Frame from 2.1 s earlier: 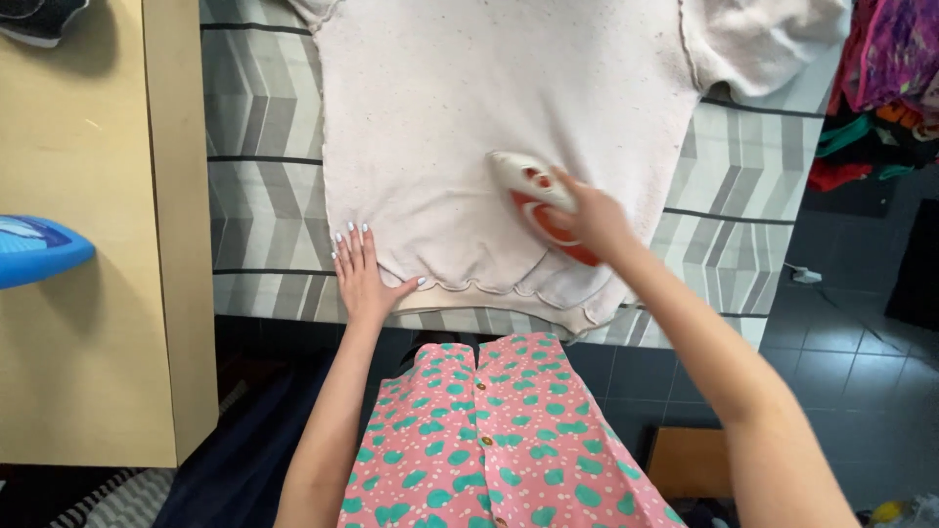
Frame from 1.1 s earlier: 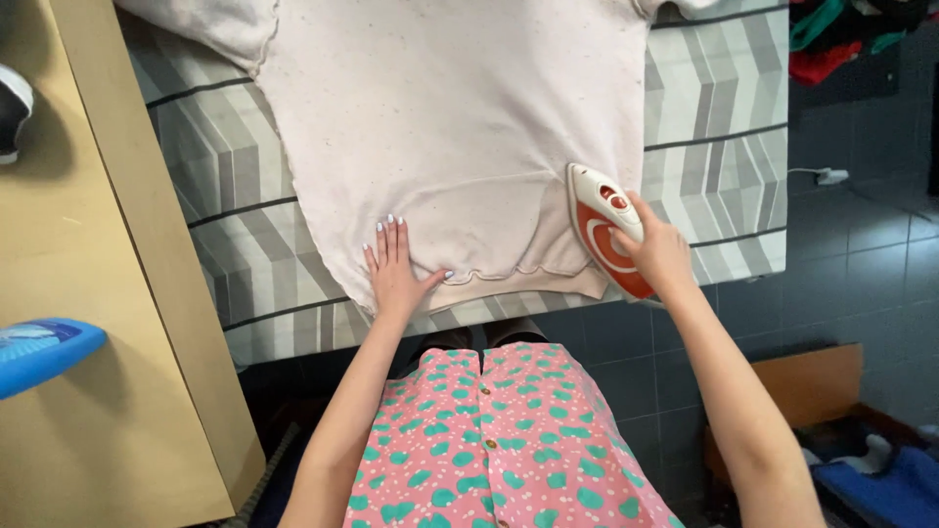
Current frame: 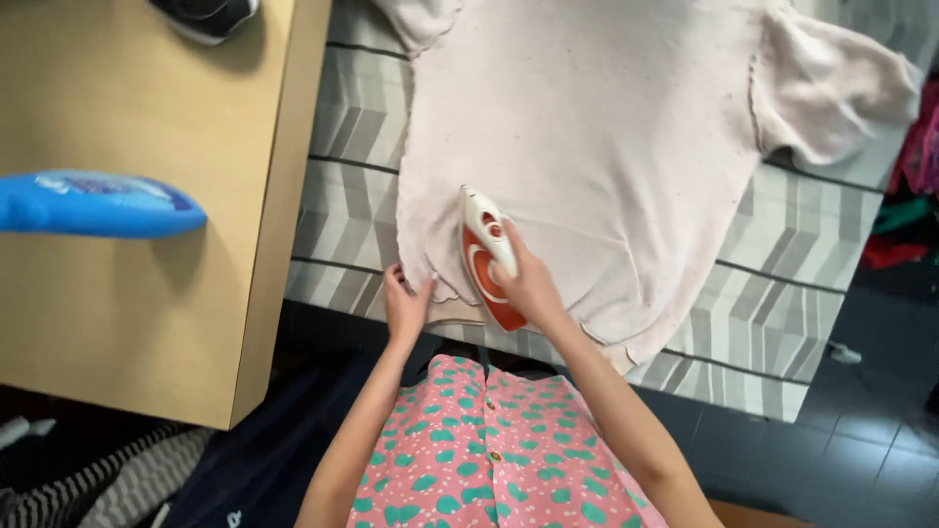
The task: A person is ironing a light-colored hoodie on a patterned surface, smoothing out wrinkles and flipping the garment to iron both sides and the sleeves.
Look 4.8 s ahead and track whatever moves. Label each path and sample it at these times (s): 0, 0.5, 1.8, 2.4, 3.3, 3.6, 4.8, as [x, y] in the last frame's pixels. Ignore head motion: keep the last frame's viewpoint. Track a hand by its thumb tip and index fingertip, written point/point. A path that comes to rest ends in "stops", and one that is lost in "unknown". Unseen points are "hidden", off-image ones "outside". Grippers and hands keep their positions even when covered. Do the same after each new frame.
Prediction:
red and white iron: [490, 260] [457, 236] [415, 254] [410, 250] [470, 197] [461, 140] [425, 192]
left hand: [433, 278]/[396, 264] [430, 283]/[395, 264] [408, 287]/[408, 281] [405, 291]/[406, 285] [458, 287]/[412, 244] [458, 290]/[412, 246] [456, 309]/[401, 262]
right hand: [490, 270]/[503, 221] [445, 242]/[451, 195] [406, 261]/[417, 214] [399, 255]/[410, 208] [465, 195]/[478, 158] [459, 127]/[475, 89] [414, 195]/[433, 147]

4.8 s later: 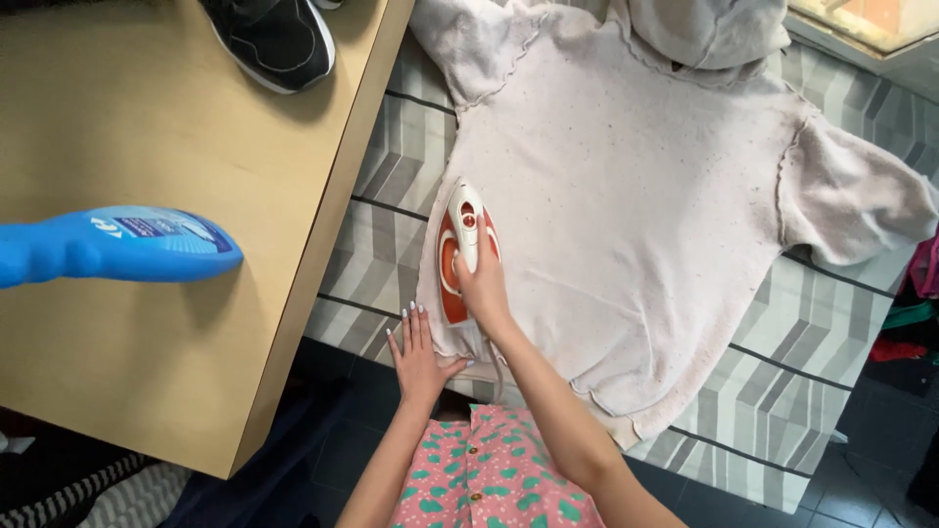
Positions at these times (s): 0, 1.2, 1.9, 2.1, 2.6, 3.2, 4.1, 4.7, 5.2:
red and white iron: [465, 254] [529, 140] [549, 101] [556, 117] [577, 85] [552, 91] [634, 187] [596, 238] [606, 168]
left hand: [472, 363]/[423, 310] [485, 300]/[460, 265] [492, 290]/[469, 254] [492, 290]/[468, 255] [490, 291]/[470, 256] [490, 293]/[470, 257] [518, 280]/[501, 244] [503, 271]/[497, 241] [510, 275]/[499, 240]
right hand: [454, 256]/[479, 211] [524, 128]/[555, 96] [548, 83]/[581, 55] [560, 103]/[592, 75] [587, 63]/[613, 37] [557, 67]/[583, 45] [634, 183]/[663, 152] [592, 242]/[613, 206] [594, 164]/[622, 131]

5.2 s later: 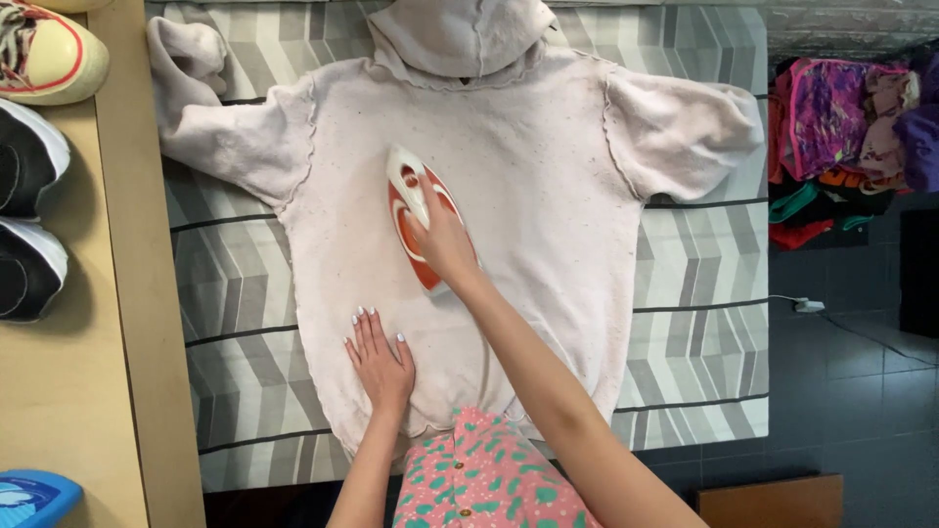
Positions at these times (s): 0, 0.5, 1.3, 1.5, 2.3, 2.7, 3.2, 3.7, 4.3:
red and white iron: [421, 217] [530, 172] [577, 153] [537, 238] [639, 334] [489, 362] [587, 392] [474, 404] [518, 404]
left hand: [400, 338]/[372, 312] [400, 338]/[373, 312] [435, 297]/[408, 268] [436, 299]/[408, 269] [434, 301]/[407, 271] [410, 359]/[385, 330] [409, 357]/[385, 329] [405, 429]/[363, 388] [400, 438]/[351, 395]
right hand: [406, 219]/[419, 175] [534, 157]/[558, 127] [581, 140]/[607, 104] [544, 242]/[561, 206] [639, 340]/[666, 302] [469, 376]/[474, 337] [587, 397]/[603, 361] [468, 426]/[463, 379] [520, 420]/[502, 374]

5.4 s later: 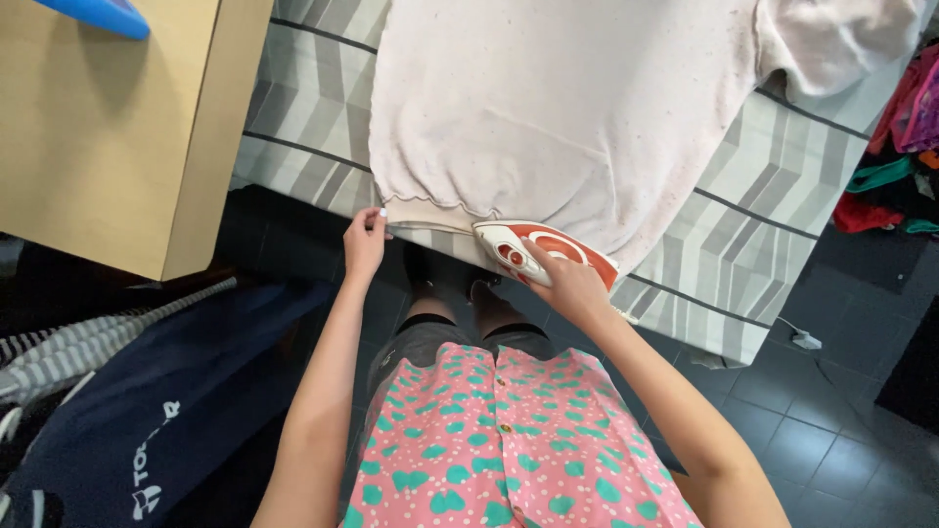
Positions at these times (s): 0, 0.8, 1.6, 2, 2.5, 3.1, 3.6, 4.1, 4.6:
red and white iron: [541, 255] [446, 240] [568, 314] [471, 244] [621, 321] [665, 255] [696, 155] [676, 215] [720, 172]
left hand: [383, 215]/[381, 212] [368, 222]/[371, 218] [379, 220]/[377, 216] [379, 222]/[376, 218] [370, 222]/[369, 218] [554, 184]/[557, 143] [561, 193]/[556, 148] [581, 199]/[579, 152] [580, 199]/[579, 152]
right hand: [527, 284]/[520, 238] [429, 255]/[430, 215] [563, 322]/[582, 283] [454, 258]/[460, 216] [604, 327]/[616, 286] [665, 265]/[690, 231] [705, 153]/[743, 134] [673, 223]/[707, 200] [729, 175]/[764, 156]

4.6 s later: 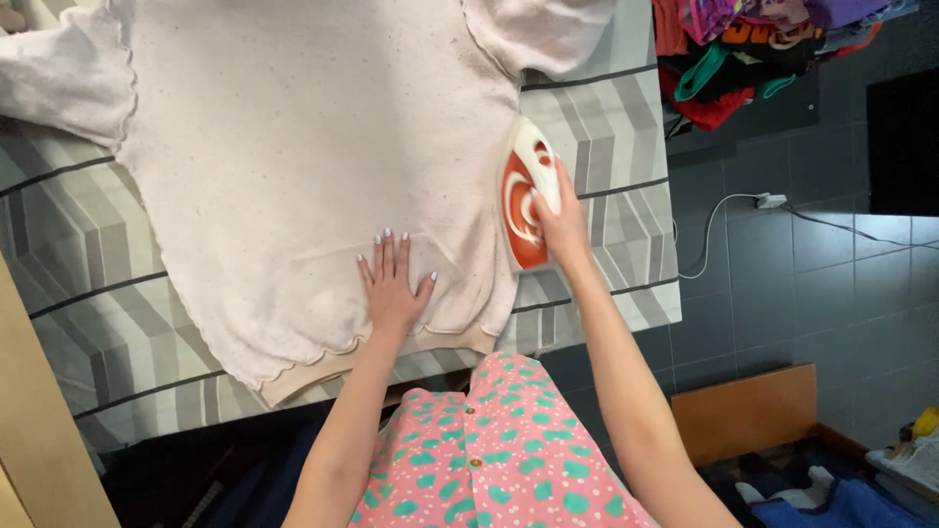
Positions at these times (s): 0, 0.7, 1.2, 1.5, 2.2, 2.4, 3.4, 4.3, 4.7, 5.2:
red and white iron: [528, 194] [502, 293] [429, 304] [465, 298] [253, 363] [213, 333] [189, 303] [154, 146] [175, 129] [208, 118]
left hand: [433, 275]/[406, 236] [414, 300]/[384, 262] [358, 315]/[321, 283] [349, 322]/[315, 289] [285, 366]/[276, 366] [289, 371]/[282, 368] [274, 390]/[260, 374] [274, 331]/[233, 308] [276, 281]/[236, 252] [274, 276]/[238, 251]
right hand: [536, 194]/[557, 158] [506, 300]/[528, 263] [423, 310]/[436, 267] [468, 301]/[491, 270] [250, 372]/[239, 326] [205, 345]/[201, 295] [179, 300]/[186, 252] [142, 145]/[141, 85] [169, 125]/[181, 76] [204, 125]/[216, 76]

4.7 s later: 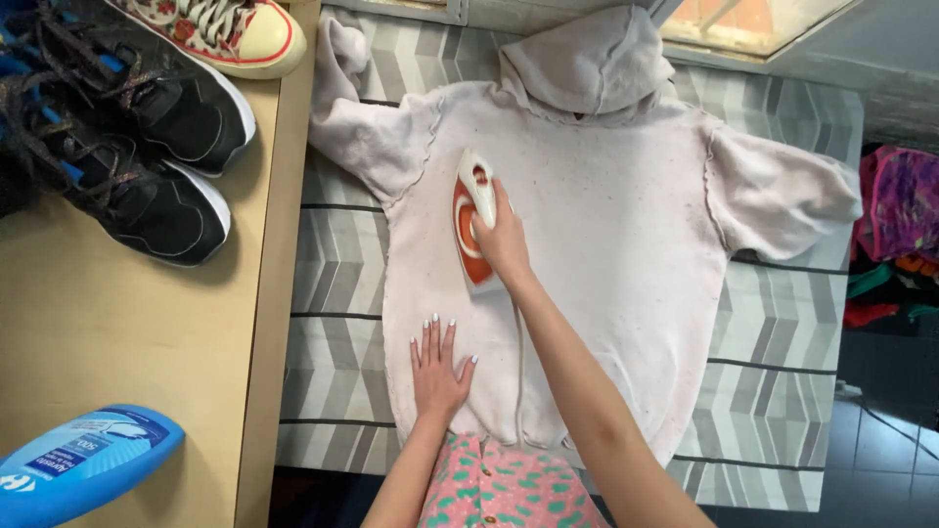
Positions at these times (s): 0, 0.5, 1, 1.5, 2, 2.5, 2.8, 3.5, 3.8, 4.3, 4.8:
red and white iron: [475, 219] [508, 223] [545, 183] [642, 192] [680, 284] [546, 332] [600, 346] [591, 411] [664, 441] [781, 478] [881, 350]
left hand: [473, 358]/[452, 322] [472, 352]/[450, 320] [482, 350]/[463, 315] [485, 351]/[465, 316] [485, 349]/[467, 315] [466, 338]/[446, 308] [469, 339]/[448, 309] [500, 384]/[490, 349] [499, 382]/[491, 349] [522, 403]/[529, 369] [575, 399]/[576, 360]
right hand: [479, 217]/[496, 180] [512, 227]/[529, 191] [547, 176]/[571, 143] [664, 179]/[692, 158] [699, 291]/[726, 257] [543, 335]/[558, 293] [600, 350]/[621, 314] [603, 429]/[622, 393] [671, 462]/[700, 420] [804, 511]/[828, 497] [876, 387]/[908, 386]

